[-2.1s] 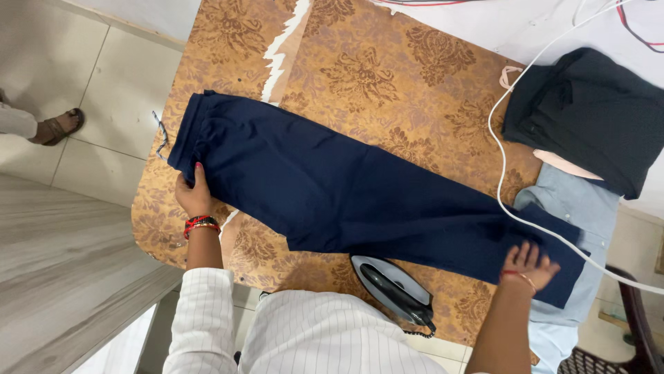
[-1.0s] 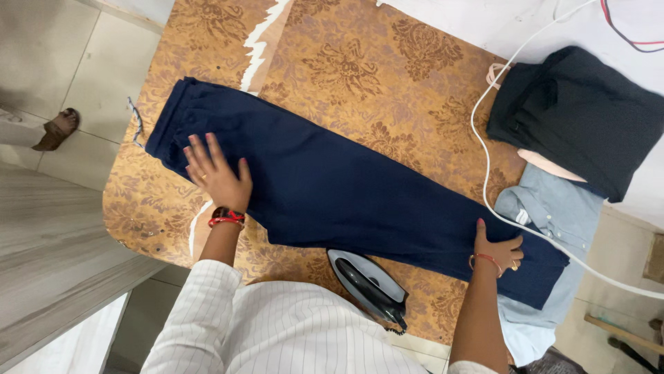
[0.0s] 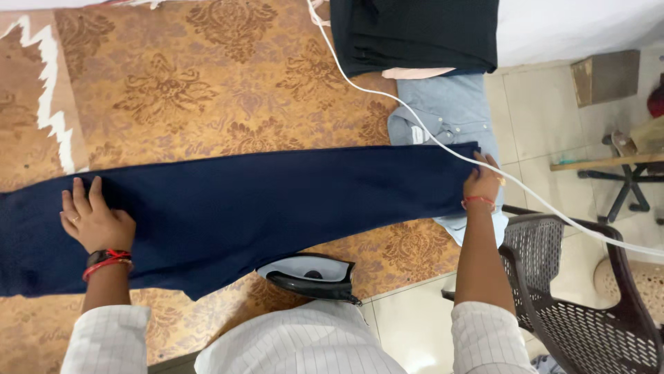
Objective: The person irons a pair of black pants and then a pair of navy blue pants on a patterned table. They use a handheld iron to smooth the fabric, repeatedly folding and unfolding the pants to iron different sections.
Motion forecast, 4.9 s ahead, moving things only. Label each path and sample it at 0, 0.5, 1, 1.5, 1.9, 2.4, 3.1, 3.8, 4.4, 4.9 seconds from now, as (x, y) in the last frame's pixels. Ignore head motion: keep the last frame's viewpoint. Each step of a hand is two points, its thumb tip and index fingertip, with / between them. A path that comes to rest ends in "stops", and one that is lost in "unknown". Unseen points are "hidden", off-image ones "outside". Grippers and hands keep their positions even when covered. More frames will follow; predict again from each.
navy blue pants: (254, 210) (272, 190) (266, 158) (264, 222) (273, 225) (257, 216) (271, 208) (259, 219) stops
black and gray-blue iron: (309, 276) (309, 276) (309, 276) (309, 276) (309, 276) (309, 276) (309, 276) (352, 256) (302, 204) (398, 205)
left hand: (119, 213)/(97, 186) (93, 214)/(70, 188) (39, 248)/(27, 237) (70, 305)/(75, 297) (217, 251)/(218, 244) (317, 252)/(314, 241) (236, 220)/(246, 221) (135, 256)/(104, 267) (263, 232)/(247, 210) (276, 234)/(247, 210)
right hand: (477, 172)/(476, 154) (471, 150)/(472, 146) (551, 140)/(544, 131) (502, 215)/(496, 197) (431, 219)/(444, 210) (468, 198)/(465, 204) (260, 290)/(254, 260) (348, 266)/(354, 254) (291, 201)/(303, 199) (404, 199)/(411, 201)

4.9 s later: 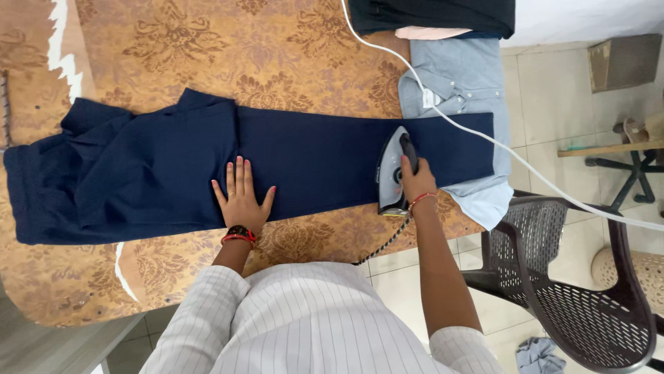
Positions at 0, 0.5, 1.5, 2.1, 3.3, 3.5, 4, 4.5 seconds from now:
black and gray-blue iron: (396, 171) (464, 169) (209, 187) (183, 188) (289, 158) (288, 173) (424, 169) (414, 154)
left hand: (272, 188)/(245, 162) (270, 188)/(242, 162) (57, 85)/(54, 79) (130, 205)/(94, 187) (117, 204)/(87, 188) (205, 181)/(179, 157) (252, 165)/(235, 140) (269, 166)/(258, 141)
right hand: (401, 158)/(409, 163) (476, 152)/(477, 164) (193, 201)/(202, 179) (172, 193)/(183, 174) (277, 149)/(301, 148) (280, 168)/(302, 159) (414, 155)/(430, 161) (411, 145)/(425, 146)

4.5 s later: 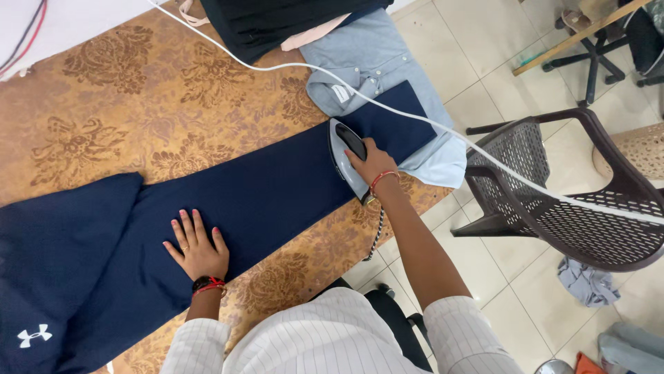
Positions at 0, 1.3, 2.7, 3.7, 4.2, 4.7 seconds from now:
navy blue pants: (207, 220) (207, 220) (210, 235) (231, 215) (219, 218) (212, 223)
black and gray-blue iron: (352, 158) (417, 136) (303, 276) stops
left hand: (214, 229)/(193, 211) (209, 231)/(188, 212) (134, 334)/(124, 323) (41, 353)/outside (70, 339)/(26, 344) (126, 332)/(104, 320)
right hand: (344, 152)/(361, 144) (418, 117)/(431, 127) (200, 287)/(206, 256) (359, 158)/(367, 150) (400, 146)/(396, 148) (377, 103)/(393, 116)

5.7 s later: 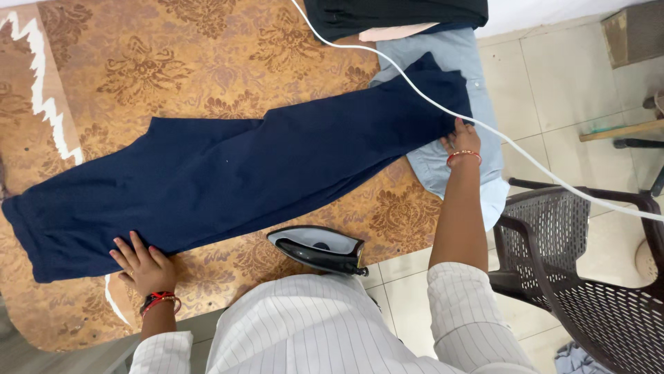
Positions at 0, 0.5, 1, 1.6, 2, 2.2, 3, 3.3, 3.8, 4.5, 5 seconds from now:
navy blue pants: (239, 180) (239, 180) (260, 187) (238, 128) (268, 195) (266, 193) (252, 188) stops
black and gray-blue iron: (317, 249) (317, 249) (317, 249) (317, 249) (317, 249) (317, 249) (313, 267) (318, 285) (166, 222) (151, 221) (200, 197)
left hand: (152, 247)/(132, 232) (90, 258)/(107, 263) (8, 251)/(13, 253) outside (76, 275)/(77, 274) (78, 279)/(60, 295) (197, 225)/(160, 209) (182, 233)/(152, 212) (63, 234)/(55, 219) (53, 230)/(30, 218) (129, 190)/(103, 175)
right hand: (459, 116)/(458, 119) (465, 105)/(460, 108) (563, 98)/(564, 118) (564, 95)/(566, 110) (506, 154)/(509, 156) (512, 164)/(527, 163) (307, 266)/(312, 259) (298, 284)/(316, 283) (138, 216)/(151, 225) (102, 219)/(132, 221) (163, 189)/(187, 194)

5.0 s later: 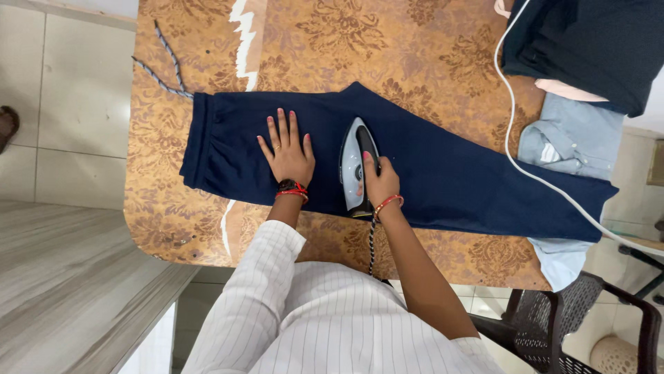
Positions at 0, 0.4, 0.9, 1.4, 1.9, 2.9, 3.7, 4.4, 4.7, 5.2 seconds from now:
black and gray-blue iron: (359, 167) (400, 183) (443, 190) (547, 206) (537, 218) (504, 233) (472, 223) (486, 210) (551, 213) (490, 261)
left hand: (306, 136)/(290, 113) (299, 137)/(283, 113) (394, 169)/(391, 145) (397, 170)/(394, 145) (392, 166)/(383, 142) (443, 194)/(446, 173) (439, 189)/(455, 174) (438, 189)/(454, 175) (435, 190)/(450, 176) (422, 202)/(430, 186)
right hand: (365, 152)/(367, 163) (413, 171)/(411, 183) (449, 183)/(450, 191) (563, 199)/(559, 209) (549, 217)/(547, 223) (516, 235)/(519, 232) (483, 239)/(484, 223) (498, 216)/(501, 210) (561, 208)/(567, 219) (506, 275)/(511, 271)

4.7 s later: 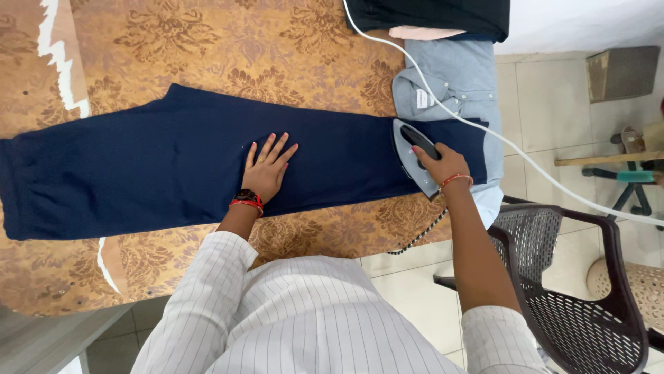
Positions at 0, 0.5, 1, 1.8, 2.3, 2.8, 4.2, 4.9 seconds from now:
navy blue pants: (247, 159) (247, 159) (247, 159) (261, 155) (267, 185) (285, 167) (251, 131) (251, 131)
black and gray-blue iron: (418, 156) (367, 222) (370, 233) (370, 233) (370, 233) (370, 233) (347, 231) (108, 155)
left hand: (286, 164)/(296, 145) (269, 180)/(273, 160) (146, 208)/(121, 202) (38, 214)/(67, 202) outside outside/(8, 151) (149, 145)/(126, 120) (60, 137)/(42, 117)
right hand: (413, 148)/(431, 158) (369, 233)/(383, 227) (405, 201)/(405, 196) (469, 162)/(458, 168) (551, 158)/(542, 164) (520, 125)/(513, 128) (337, 237)/(353, 235) (59, 145)/(102, 154)

